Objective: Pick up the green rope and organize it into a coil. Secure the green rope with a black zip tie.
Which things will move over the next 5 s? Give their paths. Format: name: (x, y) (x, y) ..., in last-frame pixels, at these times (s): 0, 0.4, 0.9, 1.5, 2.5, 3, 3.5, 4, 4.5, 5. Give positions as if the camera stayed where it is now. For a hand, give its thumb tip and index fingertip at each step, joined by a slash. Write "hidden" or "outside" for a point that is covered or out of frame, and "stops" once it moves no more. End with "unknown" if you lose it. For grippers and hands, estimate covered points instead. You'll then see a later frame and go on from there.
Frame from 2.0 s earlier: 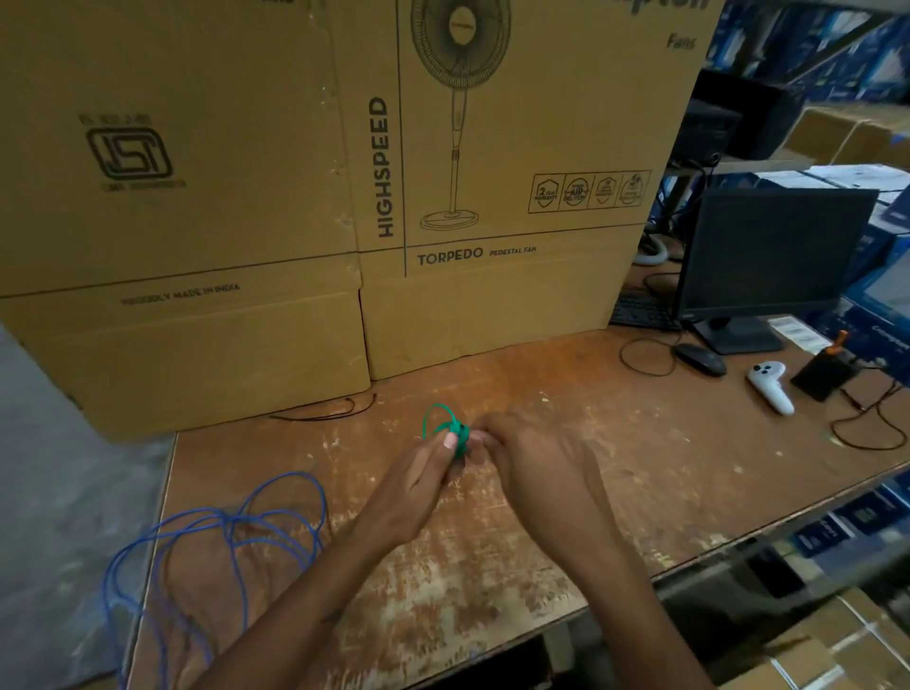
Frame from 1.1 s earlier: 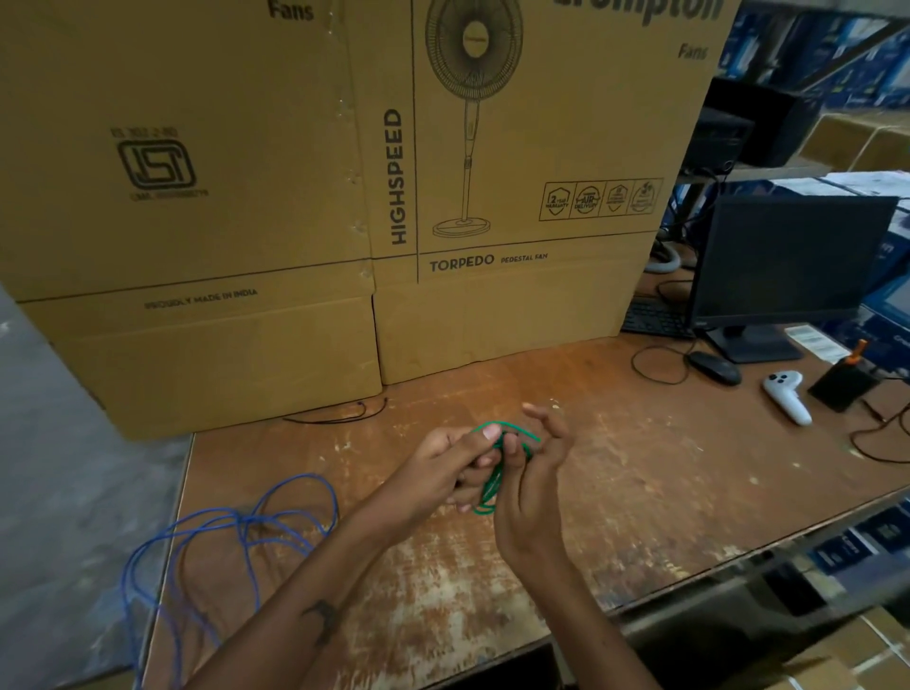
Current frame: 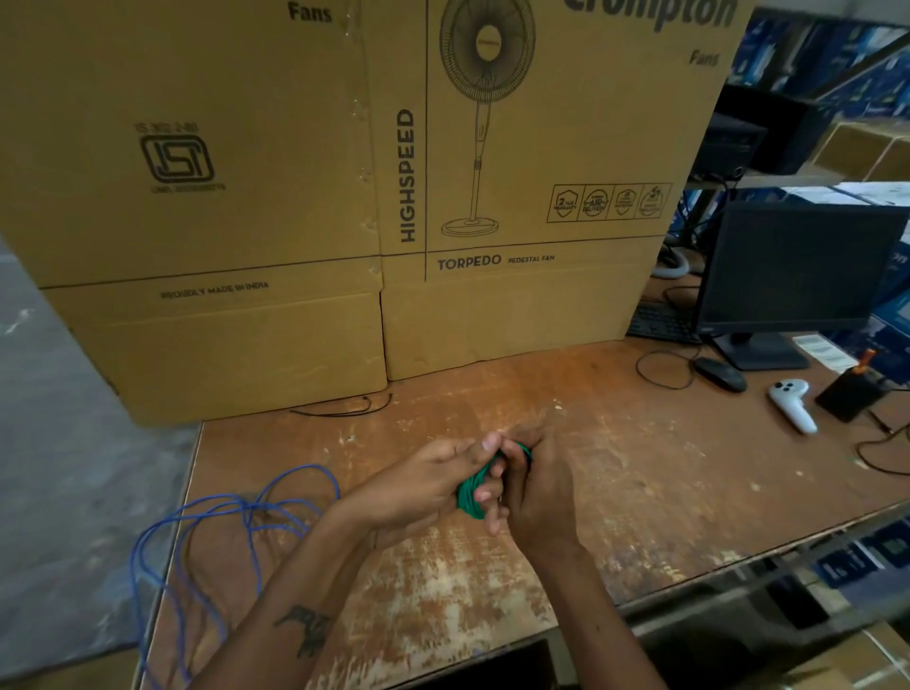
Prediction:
green rope: (476, 485) (484, 470) (477, 454) (438, 458) (367, 438) (339, 448) (359, 437) (394, 432) (414, 469) (425, 485)
black zip tie: (344, 400) (344, 400) (344, 400) (344, 400) (344, 400) (345, 403) (367, 358) (388, 426) (415, 466) (427, 467)
left hand: (501, 439)/(498, 480) (490, 460)/(478, 485) (470, 436)/(472, 440) (432, 414)/(433, 449) (343, 408)/(354, 432) (318, 412)/(328, 449) (329, 407)/(350, 431) (368, 406)/(390, 429) (393, 426)/(405, 446) (401, 450)/(417, 455)
right hand: (506, 435)/(503, 439) (500, 451)/(489, 441) (501, 418)/(485, 410) (451, 418)/(443, 420) (378, 409)/(367, 410) (378, 410)/(364, 406) (379, 411)/(372, 403) (403, 431)/(396, 425) (424, 447)/(412, 445) (433, 459)/(429, 455)

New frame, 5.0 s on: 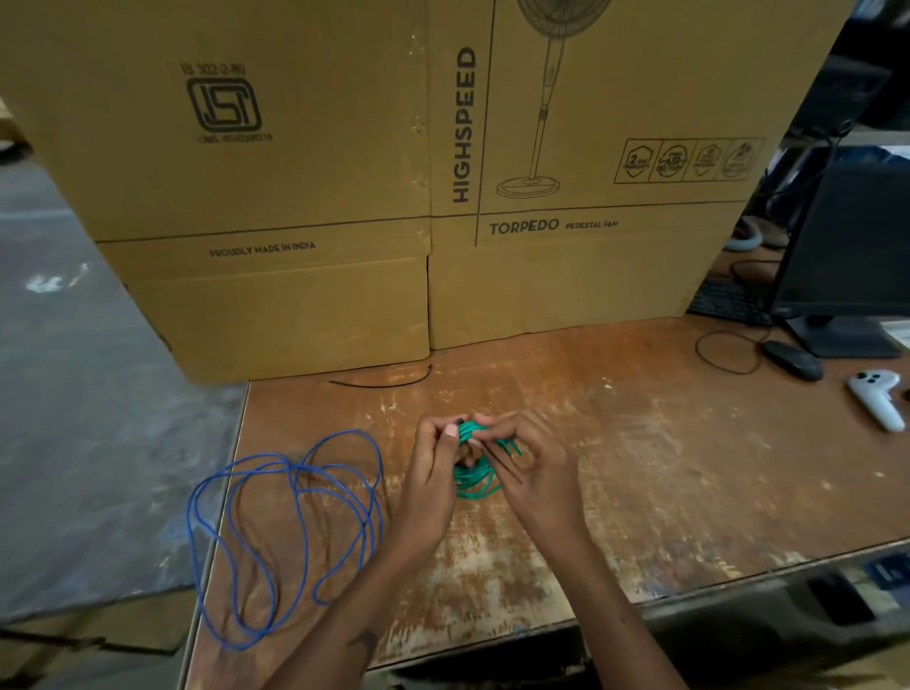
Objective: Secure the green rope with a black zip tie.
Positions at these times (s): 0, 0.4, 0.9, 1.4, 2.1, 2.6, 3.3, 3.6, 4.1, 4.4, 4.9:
green rope: (475, 464) (483, 468) (494, 481) (499, 492) (500, 468) (509, 467) (520, 469) (516, 469) (506, 468) stops
black zip tie: (491, 452) (494, 413) (501, 436) (506, 453) (525, 430) (539, 440) (562, 446) (560, 451) (546, 446) (539, 446) (539, 443)
left hand: (450, 425)/(467, 432) (462, 418)/(471, 423) (476, 420)/(484, 426) (487, 419)/(495, 425) (494, 403)/(501, 403) (511, 400)/(519, 403) (531, 401)/(540, 402) (530, 406)/(538, 409) (519, 406)/(527, 410) stops
right hand: (484, 438)/(482, 433) (486, 428)/(487, 418) (502, 424)/(503, 407) (506, 439)/(507, 426) (533, 414)/(517, 412) (533, 419)/(519, 419) (555, 428)/(547, 435) (548, 427)/(546, 442) (529, 425)/(537, 438) (530, 424)/(531, 436) (531, 423)/(524, 432)

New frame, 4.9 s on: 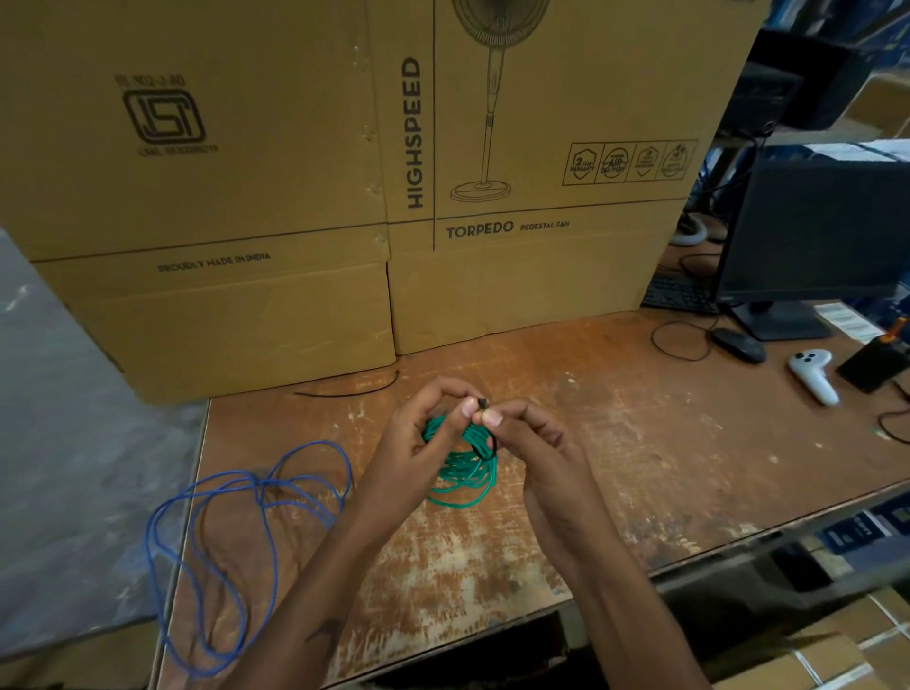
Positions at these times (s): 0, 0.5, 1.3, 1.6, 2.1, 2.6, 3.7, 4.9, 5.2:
green rope: (462, 462) (474, 470) (470, 476) (475, 475) (467, 471) (467, 472) (475, 467) (488, 413) (511, 371)
black zip tie: (492, 434) (500, 438) (494, 446) (495, 442) (484, 434) (478, 430) (476, 378) (490, 378) (527, 353)
left hand: (471, 402)/(481, 406) (476, 407)/(485, 410) (480, 423)/(490, 426) (483, 420)/(495, 426) (482, 412)/(475, 422) (485, 410)/(487, 425) (473, 408)/(460, 434) (480, 385)/(473, 398) (493, 376)/(488, 372)
right hand: (487, 417)/(482, 426) (490, 420)/(496, 439) (498, 425)/(498, 430) (496, 411)/(490, 408) (482, 394)/(484, 398) (483, 403)/(491, 411) (470, 390)/(471, 404) (496, 395)/(488, 393) (525, 365)/(526, 361)

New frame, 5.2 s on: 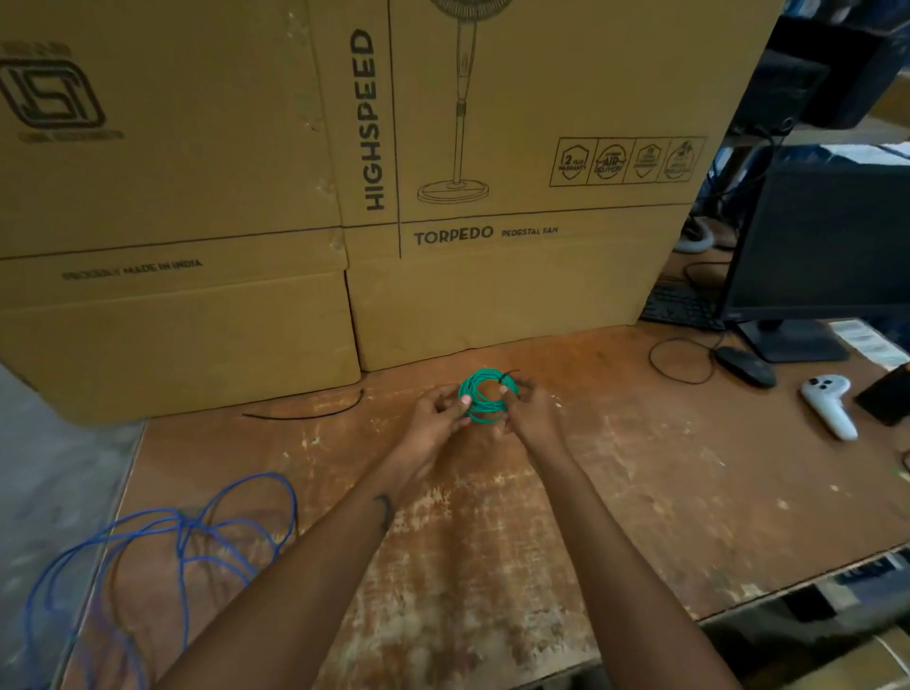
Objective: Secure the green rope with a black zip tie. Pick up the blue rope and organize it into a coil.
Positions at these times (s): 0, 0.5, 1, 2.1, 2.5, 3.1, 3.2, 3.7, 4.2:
black zip tie: (506, 376) (524, 370) stops
blue rope: (171, 562) (171, 562) (171, 562) (219, 586) (227, 610) (265, 597) (266, 596) (266, 623) (246, 613)
left hand: (466, 402)/(461, 395) (489, 400)/(478, 381) (405, 448)/(407, 430) (170, 685)/(151, 661) outside (207, 680)/(181, 664) (208, 677)/(192, 660) (164, 676)/outside outside/(182, 626)
right hand: (503, 390)/(505, 385) (512, 377)/(517, 393) (420, 433)/(417, 431) (303, 616)/(294, 579) (348, 633)/(334, 602) (314, 652)/(299, 618) (312, 643)/(317, 606) (315, 638)/(315, 647) (300, 657)/(294, 677)

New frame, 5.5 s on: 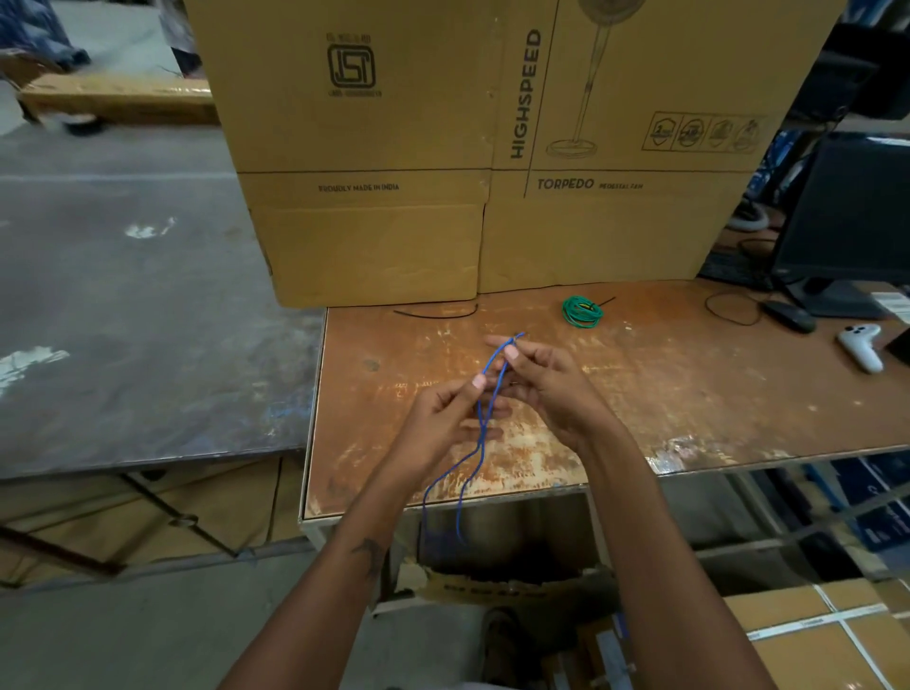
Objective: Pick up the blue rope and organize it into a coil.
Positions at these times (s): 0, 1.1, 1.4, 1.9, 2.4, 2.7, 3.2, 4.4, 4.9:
blue rope: (488, 403) (523, 390) (529, 325) (528, 295) (543, 285) (540, 278) (563, 266) (541, 288) (544, 278)
left hand: (479, 381)/(500, 386) (509, 327)/(482, 301) (495, 337)/(518, 354) (528, 354)/(539, 344) (525, 361)/(548, 358) (549, 356)/(561, 339) (553, 329)/(571, 324) (537, 281)/(556, 278) (543, 288)/(573, 289)
right hand: (504, 354)/(490, 364) (514, 376)/(497, 400) (549, 323)/(528, 326) (545, 300)/(531, 295) (565, 295)/(545, 273) (568, 291)/(567, 288) (583, 275)/(587, 276) (583, 304)/(555, 276) (567, 248)/(570, 244)

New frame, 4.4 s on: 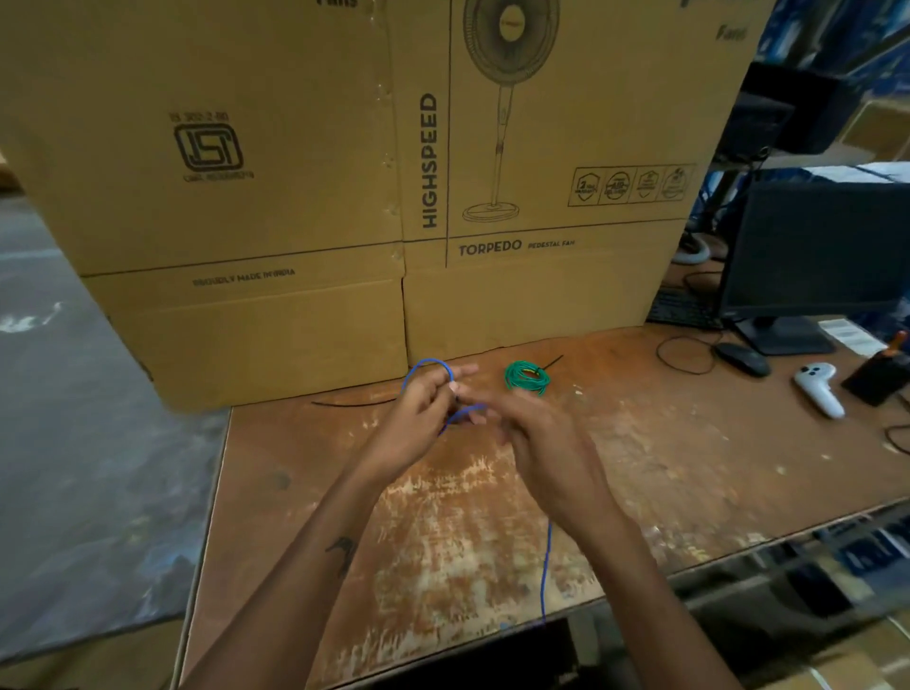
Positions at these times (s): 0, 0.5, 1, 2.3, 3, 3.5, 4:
blue rope: (455, 398) (454, 394) (482, 418) (466, 434) (469, 447) (466, 444) (446, 402)
left hand: (453, 384)/(477, 377) (454, 404)/(487, 411) (484, 419)/(462, 437) (476, 416)/(474, 459) (461, 398)/(448, 436) (441, 408)/(454, 436) (416, 371)/(429, 382)
right hand: (505, 419)/(465, 391) (478, 353)/(483, 347) (483, 419)/(476, 400) (509, 394)/(487, 391) (478, 408)/(473, 444) (480, 389)/(467, 434) (473, 424)/(454, 438)

